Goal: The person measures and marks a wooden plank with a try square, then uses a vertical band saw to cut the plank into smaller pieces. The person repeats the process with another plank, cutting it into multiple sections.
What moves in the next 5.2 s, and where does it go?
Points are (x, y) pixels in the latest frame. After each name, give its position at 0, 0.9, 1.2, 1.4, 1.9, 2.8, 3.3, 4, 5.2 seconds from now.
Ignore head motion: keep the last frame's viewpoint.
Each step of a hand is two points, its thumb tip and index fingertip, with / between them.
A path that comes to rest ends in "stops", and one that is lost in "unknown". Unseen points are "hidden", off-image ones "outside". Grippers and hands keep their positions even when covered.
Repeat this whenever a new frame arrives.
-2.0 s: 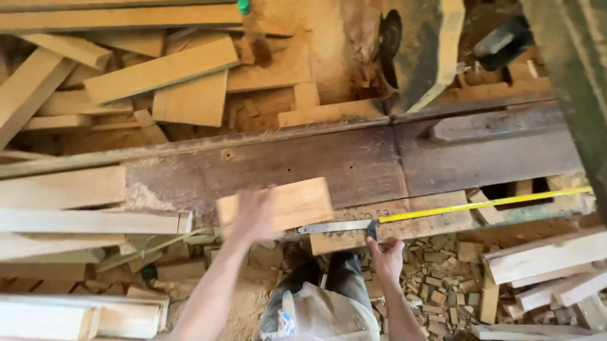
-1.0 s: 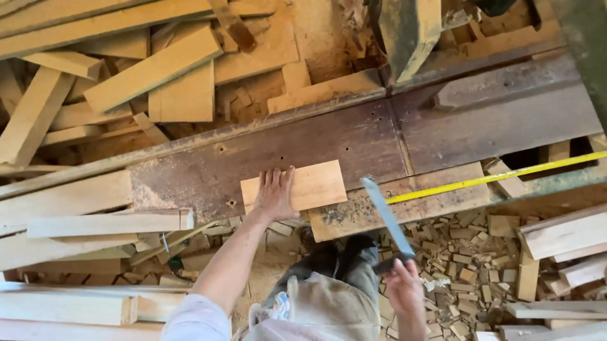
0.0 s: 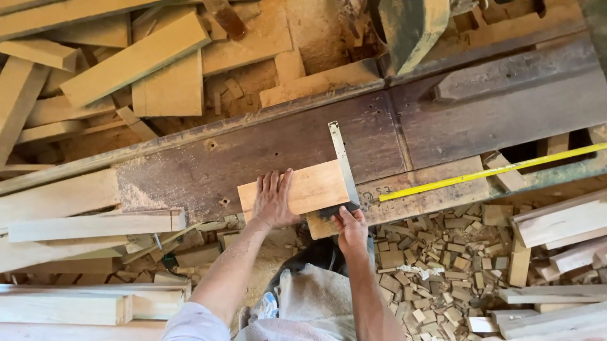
short pale wooden block: (293, 193) (278, 190) (267, 180) (269, 180) (284, 190) (286, 188) (285, 188) (279, 176) (291, 188)
try square with black handle: (347, 176) (367, 188) (356, 202) (351, 195) (340, 176) (338, 176) (339, 176) (357, 186) (344, 177)
left hand: (296, 220)/(290, 171) (304, 203)/(258, 178) (284, 212)/(254, 199) (278, 209)/(263, 159) (293, 216)/(282, 167) (292, 215)/(284, 166) (293, 216)/(283, 166) (281, 181)/(270, 169) (302, 185)/(289, 165)
right hand: (341, 207)/(345, 208) (364, 223)/(368, 220) (354, 231)/(360, 228) (348, 224)/(352, 220) (336, 205)/(341, 204) (333, 203)/(335, 205) (332, 203)/(335, 205) (354, 217)/(357, 215) (337, 207)/(341, 208)

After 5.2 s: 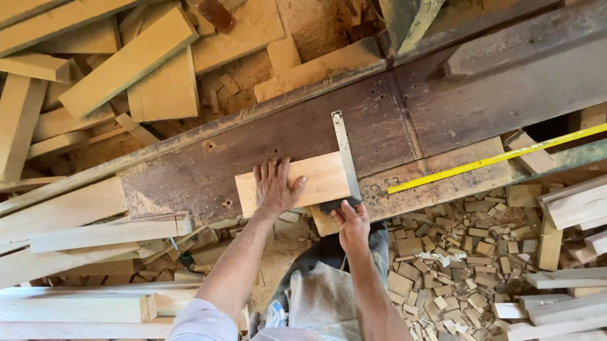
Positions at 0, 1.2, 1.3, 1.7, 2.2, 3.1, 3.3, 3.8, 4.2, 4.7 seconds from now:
short pale wooden block: (293, 184) (302, 166) (303, 165) (314, 170) (291, 173) (289, 179) (301, 159) (307, 156) (283, 171) (284, 147)
try square with black handle: (348, 169) (352, 212) (351, 207) (348, 199) (339, 206) (350, 188) stops
left hand: (304, 181)/(289, 159) (282, 198)/(274, 165) (285, 199)/(276, 164) (299, 205)/(288, 156) (318, 206)/(266, 188) (290, 210)/(273, 159) (314, 184)/(288, 140) (317, 186)/(293, 139) (302, 177)/(276, 189) (296, 181)/(264, 141)
right hand: (343, 200)/(347, 201) (375, 214)/(376, 207) (374, 208)/(377, 198) (356, 175)/(373, 163) (350, 185)/(352, 179) (342, 201)/(347, 200) (377, 185)/(376, 186) (353, 159)/(366, 148) (331, 189)/(342, 169) (435, 122)/(451, 117)

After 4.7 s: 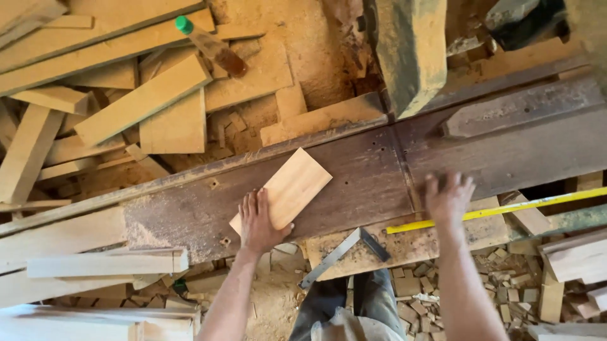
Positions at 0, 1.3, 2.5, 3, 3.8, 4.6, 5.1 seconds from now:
short pale wooden block: (283, 194) (378, 147) (383, 146) (379, 148) (375, 145) stops
radial saw head with guard and handle: (412, 45) (412, 45) outside outside (428, 27) (433, 48) (448, 65)
left hand: (292, 228)/(264, 188) (372, 180)/(352, 131) (385, 177)/(362, 123) (384, 177)/(362, 124) (384, 172)/(361, 122) stops
right hand: (431, 178)/(446, 174) (455, 155)/(468, 155) (524, 2)/(541, 4) (538, 18)/(547, 28) (555, 73)/(557, 73) (563, 99)/(565, 99) (585, 118)/(582, 125)

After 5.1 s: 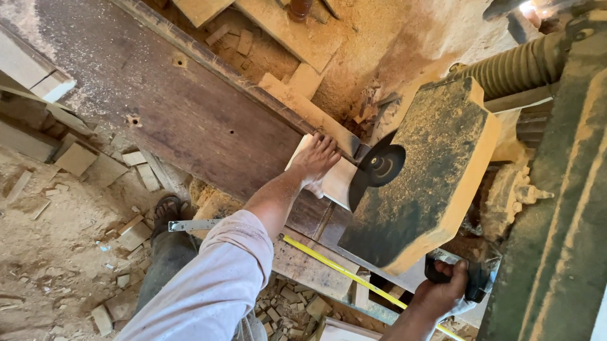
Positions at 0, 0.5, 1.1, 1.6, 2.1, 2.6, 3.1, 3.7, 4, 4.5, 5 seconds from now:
radial saw head with guard and handle: (422, 175) (409, 202) (412, 193) (418, 131) (404, 126) (399, 126) (397, 129) (404, 135) (422, 140) (429, 144) (425, 157)
left hand: (325, 200)/(342, 154) (323, 200)/(339, 154) (320, 200)/(342, 153) (319, 191)/(343, 158) (317, 200)/(340, 154) (312, 196)/(335, 151) (313, 199)/(336, 150) (317, 199)/(336, 150) (318, 201)/(338, 152) (314, 198)/(335, 152) (318, 174)/(337, 155)
right hand: (462, 264)/(456, 267) (452, 298)/(439, 301) (451, 286)/(443, 289) (468, 204)/(453, 207) (483, 183)/(455, 175) (474, 178)/(459, 171) (474, 179)/(464, 169) (476, 180)/(450, 187) (474, 196)/(468, 202) (463, 228)/(478, 239) (466, 241)/(455, 248)

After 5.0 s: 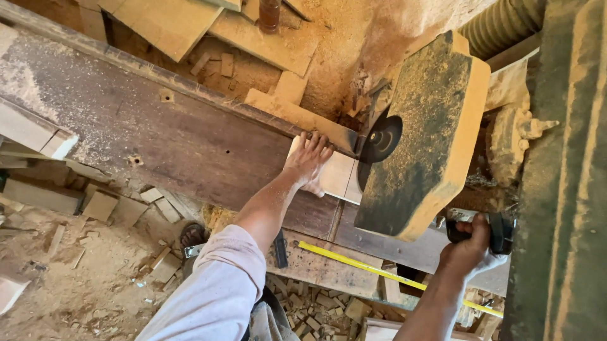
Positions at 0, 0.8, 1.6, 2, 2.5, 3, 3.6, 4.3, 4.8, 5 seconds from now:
short pale wooden block: (334, 173) (333, 174) (337, 172) (324, 206) (320, 190) (338, 175) (345, 178) stops
radial saw head with guard and handle: (424, 135) (411, 197) (427, 122) (434, 94) (428, 96) (424, 100) (414, 101) (419, 101) stops
left hand: (318, 175)/(333, 152) (321, 198)/(331, 150) (318, 174)/(334, 152) (301, 203)/(317, 184) (303, 203)/(305, 163) (316, 196)/(326, 150) (326, 201)/(333, 152) stops
right hand: (485, 214)/(476, 224) (469, 289)/(458, 292) (481, 198)/(473, 206) (491, 147)/(482, 161) (486, 142)/(470, 153) (484, 142)/(465, 154) (472, 147)/(458, 149) (479, 147)/(468, 143) (477, 145)/(460, 151) (484, 146)/(462, 156)

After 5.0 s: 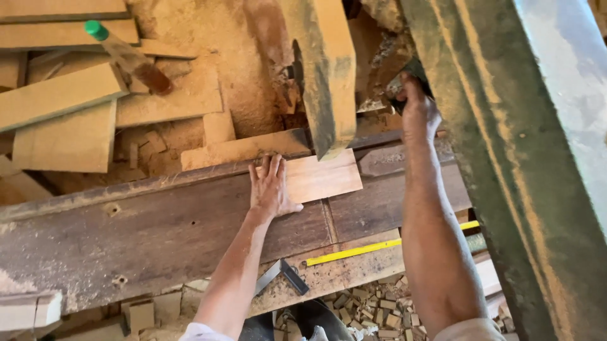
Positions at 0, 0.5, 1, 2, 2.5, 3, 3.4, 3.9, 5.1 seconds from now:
short pale wooden block: (307, 178) (306, 180) (294, 185) (300, 179) (299, 179) (298, 178) (301, 176) stops
radial saw head with guard and handle: (322, 70) (328, 65) (326, 89) (350, 112) (369, 146) (374, 145) (336, 93) (326, 83) (328, 80)
left hand: (303, 210)/(283, 162) (303, 211)/(287, 162) (280, 193)/(280, 167) (304, 207)/(286, 155) stops
right hand: (403, 75)/(395, 94) (417, 86)/(418, 102) (430, 122)/(430, 135) (443, 160)/(447, 156) (467, 201)/(465, 208) (475, 203)/(470, 211) (429, 125)/(423, 137) (407, 82)/(395, 86) (408, 83)/(397, 102)

